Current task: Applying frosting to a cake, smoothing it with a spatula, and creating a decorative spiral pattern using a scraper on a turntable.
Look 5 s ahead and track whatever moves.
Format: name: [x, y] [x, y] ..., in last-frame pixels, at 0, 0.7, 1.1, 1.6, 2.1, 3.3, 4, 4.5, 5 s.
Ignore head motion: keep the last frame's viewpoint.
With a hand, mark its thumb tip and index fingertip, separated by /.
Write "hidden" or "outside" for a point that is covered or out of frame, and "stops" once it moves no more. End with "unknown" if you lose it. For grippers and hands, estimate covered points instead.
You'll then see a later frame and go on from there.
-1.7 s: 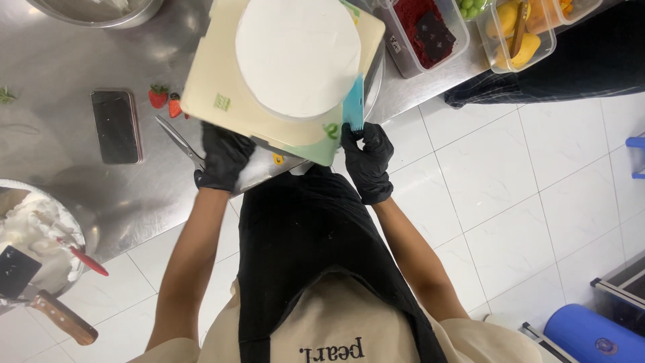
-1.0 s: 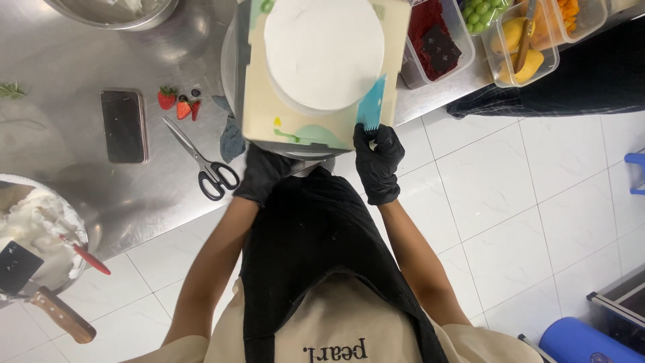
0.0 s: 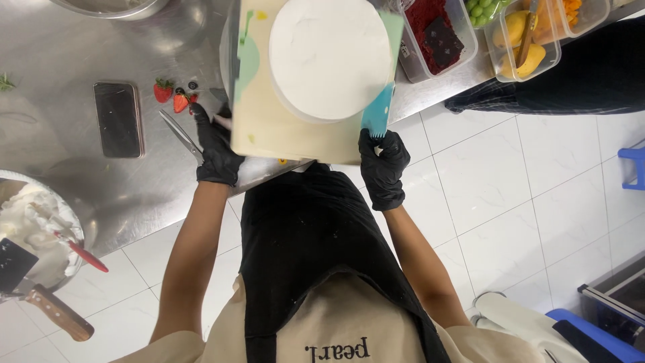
blue serrated scraper: [378, 112] [364, 109] [371, 126] [379, 118] [363, 117] [339, 102] [336, 114] [333, 107] [428, 109]
white frosted cake on square board: [331, 57] [310, 54] [319, 69] [334, 57] [312, 59] [277, 56] [276, 65] [288, 57] [296, 60]
round metal turntable: [304, 74] [309, 79] [310, 81] [311, 80] [308, 76] [285, 88] [279, 86] [281, 85] [295, 82]
left hand: [225, 110]/[251, 102] [238, 122]/[259, 112] [221, 113]/[246, 103] [259, 136]/[276, 129] [220, 119]/[251, 109] [266, 156]/[270, 143] [221, 146]/[234, 130] [232, 143]/[245, 130] [235, 143]/[256, 129]
right hand: [363, 135]/[368, 139] [354, 131]/[362, 141] [359, 148]/[363, 148] [366, 140]/[372, 143] [353, 140]/[359, 144] [334, 130]/[341, 134] [332, 139]/[338, 140] [324, 131]/[331, 135] [426, 133]/[432, 127]

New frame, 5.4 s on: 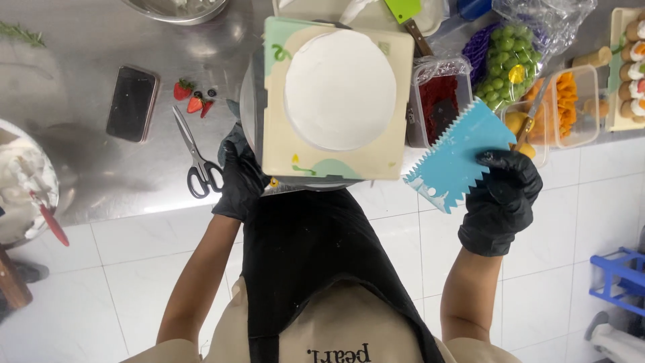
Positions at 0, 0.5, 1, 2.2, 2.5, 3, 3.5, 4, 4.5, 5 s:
blue serrated scraper: [459, 154] [395, 161] [385, 146] [383, 138] [389, 130] [393, 144] [385, 133] [406, 130] [515, 109] [425, 120]
white frosted cake on square board: [340, 90] [369, 110] [354, 103] [347, 104] [352, 94] [351, 110] [345, 94] [345, 112] [335, 108] [332, 107]
round metal turntable: [322, 108] [345, 115] [341, 117] [340, 116] [339, 116] [336, 116] [333, 117] [328, 115] [335, 110] [337, 115]
left hand: [229, 143]/[260, 135] [253, 159]/[278, 140] [267, 160]/[280, 147] [238, 147]/[267, 129] [237, 146]/[273, 130] [229, 150]/[262, 131] [239, 154]/[270, 137] [268, 168]/[287, 160] [225, 144]/[252, 133] [228, 145]/[258, 133]
right hand: [499, 176]/[499, 158] [404, 158]/[414, 142] [394, 145]/[405, 131] [391, 136]/[404, 122] [398, 127]/[411, 116] [401, 142]/[415, 132] [392, 130]/[408, 124] [424, 130]/[432, 110] [516, 126]/[505, 131] [426, 146]/[430, 142]

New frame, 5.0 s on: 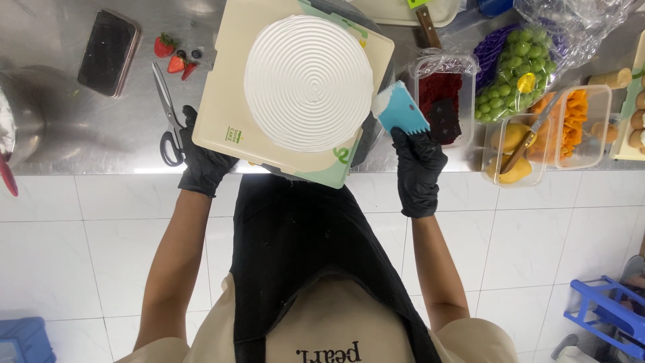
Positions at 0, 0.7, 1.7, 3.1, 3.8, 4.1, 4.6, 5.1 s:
blue serrated scraper: [401, 110] [394, 113] [377, 120] [390, 128] [383, 123] [382, 125] [387, 121] [372, 117]
white frosted cake on square board: [308, 84] [335, 73] [317, 76] [337, 75] [326, 71] [324, 73] [336, 66] [308, 67]
left hand: [187, 108]/[224, 100] [251, 137]/[270, 134] [244, 136]/[260, 127] [223, 110]/[253, 99] [276, 158]/[278, 148] [236, 121]/[252, 114] [248, 132]/[263, 123] [246, 132]/[262, 125]
right hand: [399, 139]/[403, 134] [382, 140]/[387, 143] [365, 144]/[368, 144] [375, 150]/[377, 150] [369, 146]/[372, 144] [367, 149]/[369, 152] [374, 144]/[379, 153] [363, 145]/[364, 143]

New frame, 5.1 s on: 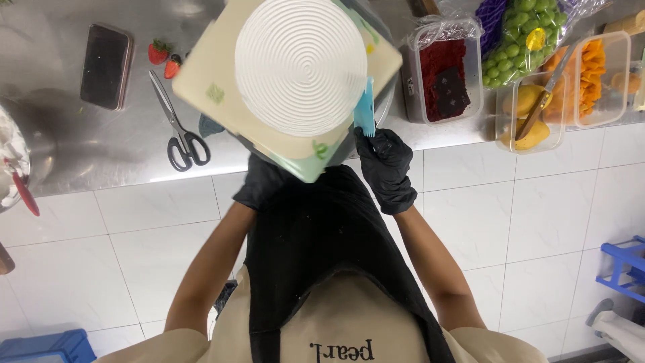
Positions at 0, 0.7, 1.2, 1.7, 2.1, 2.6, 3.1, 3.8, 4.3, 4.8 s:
blue serrated scraper: [365, 109] [379, 108] [365, 120] [380, 121] [375, 111] [366, 125] [385, 115] [364, 118] [479, 140] [318, 103]
white frosted cake on square board: [301, 67] [326, 60] [309, 68] [332, 68] [329, 59] [314, 72] [334, 71] [306, 70] [319, 75] [339, 60]
left hand: [248, 138]/[264, 129] [231, 129]/[251, 122] [229, 123]/[251, 118] [257, 136]/[270, 128] [228, 119]/[255, 111] [218, 125]/[239, 111] [247, 131]/[265, 122] [254, 140]/[275, 134] stops
right hand: [359, 138]/[360, 136] [367, 133]/[372, 140] [358, 145]/[361, 150] [368, 143]/[372, 149] [363, 135]/[366, 140] [358, 149]/[362, 155] [371, 138]/[375, 142] [360, 144]/[364, 151] [502, 135]/[499, 117] [344, 98]/[331, 76]

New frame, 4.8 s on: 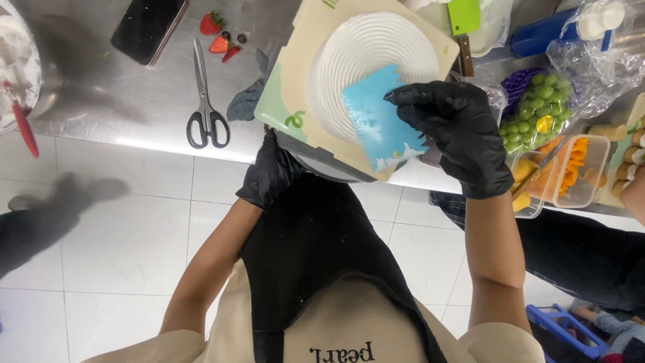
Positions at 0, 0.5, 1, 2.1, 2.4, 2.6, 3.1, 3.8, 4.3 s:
blue serrated scraper: [382, 117] [413, 69] [421, 71] [362, 105] [389, 92] [369, 90] [379, 76] [362, 103] [332, 115]
white frosted cake on square board: [375, 80] [374, 92] [376, 102] [380, 102] [377, 103] [374, 104] [368, 108] [365, 105] [365, 100]
round metal turntable: [348, 95] [348, 104] stops
left hand: [272, 131]/[291, 129] [242, 119]/[266, 127] [238, 121]/[279, 120] [249, 128]/[277, 137] [242, 134]/[267, 135] [247, 129]/[268, 120] [240, 121]/[281, 125] [250, 135]/[271, 130] [251, 139]/[274, 145]
right hand: [407, 120]/[404, 96] [422, 78]/[430, 63] [431, 81]/[440, 70] [395, 110]/[398, 90] [409, 97]/[419, 85] [392, 97]/[398, 81] [390, 87]/[396, 75] [395, 102]/[400, 88] [366, 114]/[369, 95]

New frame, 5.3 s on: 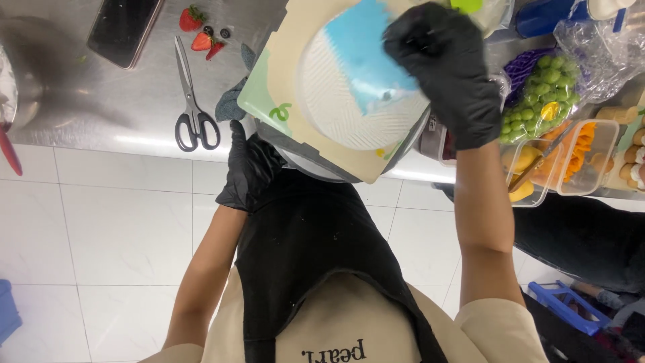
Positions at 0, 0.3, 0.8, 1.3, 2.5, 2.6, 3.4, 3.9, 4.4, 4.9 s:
blue serrated scraper: [371, 56] [338, 102] [350, 95] [364, 77] [361, 83] [348, 81] [467, 106] [367, 144] [388, 129] [388, 138]
white frosted cake on square board: [365, 80] [370, 71] [371, 74] [371, 74] [364, 90] [362, 89] [357, 93] [346, 83] [356, 72] [355, 85]
round metal turntable: [344, 96] [346, 93] [345, 90] [338, 80] [342, 82] [338, 83] [339, 87] [337, 87] [339, 88] [332, 88]
left hand: [238, 123]/[271, 120] [249, 128]/[291, 129] [255, 126]/[289, 129] [231, 118]/[272, 114] [255, 126]/[272, 119] [260, 133]/[275, 126] [227, 121]/[260, 118] [217, 101]/[253, 96] [213, 93]/[253, 85] [200, 94]/[237, 75]
right hand: [389, 55]/[397, 41] [365, 93]/[369, 75] [380, 89]/[382, 76] [384, 74]/[389, 63] [391, 85]/[404, 74] [374, 81]/[383, 68] [483, 114]/[504, 102] [385, 154]/[387, 144] [400, 139]/[407, 130] [400, 150]/[409, 140]

